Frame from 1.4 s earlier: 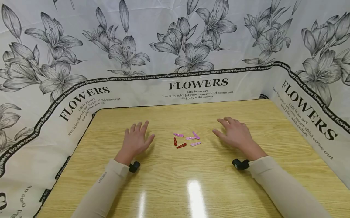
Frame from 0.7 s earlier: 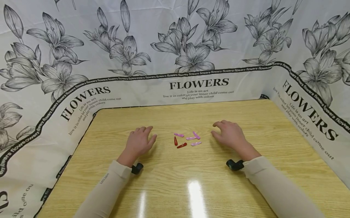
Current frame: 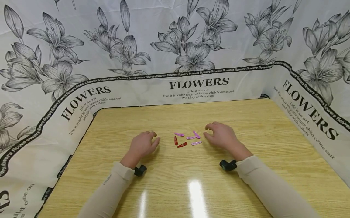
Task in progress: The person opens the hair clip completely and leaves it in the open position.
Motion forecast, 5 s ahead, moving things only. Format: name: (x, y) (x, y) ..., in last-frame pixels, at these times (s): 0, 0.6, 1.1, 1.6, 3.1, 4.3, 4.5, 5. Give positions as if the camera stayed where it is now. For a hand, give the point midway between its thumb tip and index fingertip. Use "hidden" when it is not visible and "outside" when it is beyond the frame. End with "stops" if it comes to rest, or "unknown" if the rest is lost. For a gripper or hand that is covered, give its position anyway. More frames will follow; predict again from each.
left hand: (163, 137) (168, 141) (170, 143) (173, 144) (179, 146) (183, 146) stops
right hand: (210, 131) (206, 134) (203, 136) (200, 137) (193, 140) (191, 143) stops

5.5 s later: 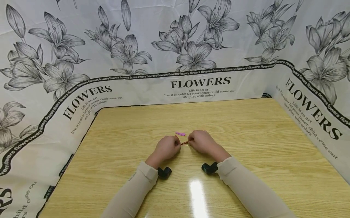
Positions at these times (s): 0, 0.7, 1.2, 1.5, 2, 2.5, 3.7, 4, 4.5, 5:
red snap hair clip: (184, 143) (185, 141) (185, 140) (185, 140) (184, 138) (183, 135) stops
left hand: (185, 145) (186, 142) (186, 140) (185, 140) (184, 138) (183, 135) stops
right hand: (194, 143) (195, 141) (195, 140) (194, 140) (193, 139) (192, 135) stops

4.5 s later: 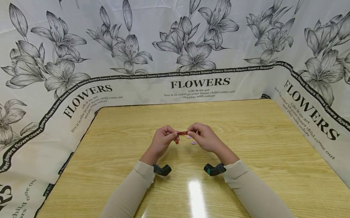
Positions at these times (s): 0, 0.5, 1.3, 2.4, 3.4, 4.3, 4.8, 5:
red snap hair clip: (183, 133) (183, 134) (183, 135) (184, 139) (185, 144) (184, 148) stops
left hand: (182, 134) (182, 134) (182, 134) (185, 137) (186, 143) (185, 147) stops
right hand: (192, 133) (193, 133) (193, 134) (193, 139) (194, 143) (194, 147) stops

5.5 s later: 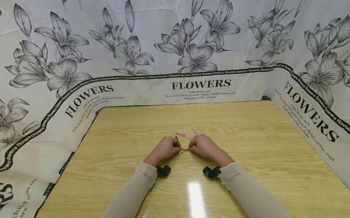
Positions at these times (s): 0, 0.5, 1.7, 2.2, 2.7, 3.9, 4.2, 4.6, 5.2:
left hand: (186, 149) (185, 149) (186, 147) (189, 144) (192, 142) (196, 143) stops
right hand: (194, 149) (194, 149) (194, 147) (196, 143) (201, 139) (208, 139) stops

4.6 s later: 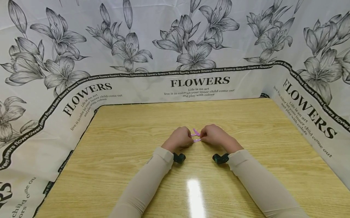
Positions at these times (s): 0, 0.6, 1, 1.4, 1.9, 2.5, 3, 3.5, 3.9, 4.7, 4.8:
light purple snap hair clip: (197, 140) (197, 140) (196, 140) (195, 137) (194, 135) (192, 132) (188, 131) stops
left hand: (196, 141) (196, 142) (196, 140) (196, 138) (196, 136) (193, 133) (190, 131) stops
right hand: (206, 139) (206, 140) (206, 139) (206, 137) (205, 135) (201, 132) stops

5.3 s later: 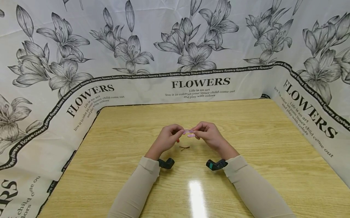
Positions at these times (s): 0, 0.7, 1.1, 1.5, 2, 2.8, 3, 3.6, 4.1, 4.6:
light purple snap hair clip: (188, 131) (188, 132) (188, 132) (189, 132) (189, 133) (189, 133) (189, 133) (190, 137) (191, 140) (192, 143)
left hand: (190, 131) (190, 131) (190, 132) (190, 132) (190, 132) (190, 133) (191, 133) (191, 136) (193, 140) (193, 145)
right hand: (199, 131) (199, 132) (200, 133) (200, 133) (200, 133) (199, 133) (199, 132) (200, 135) (201, 138) (201, 140)

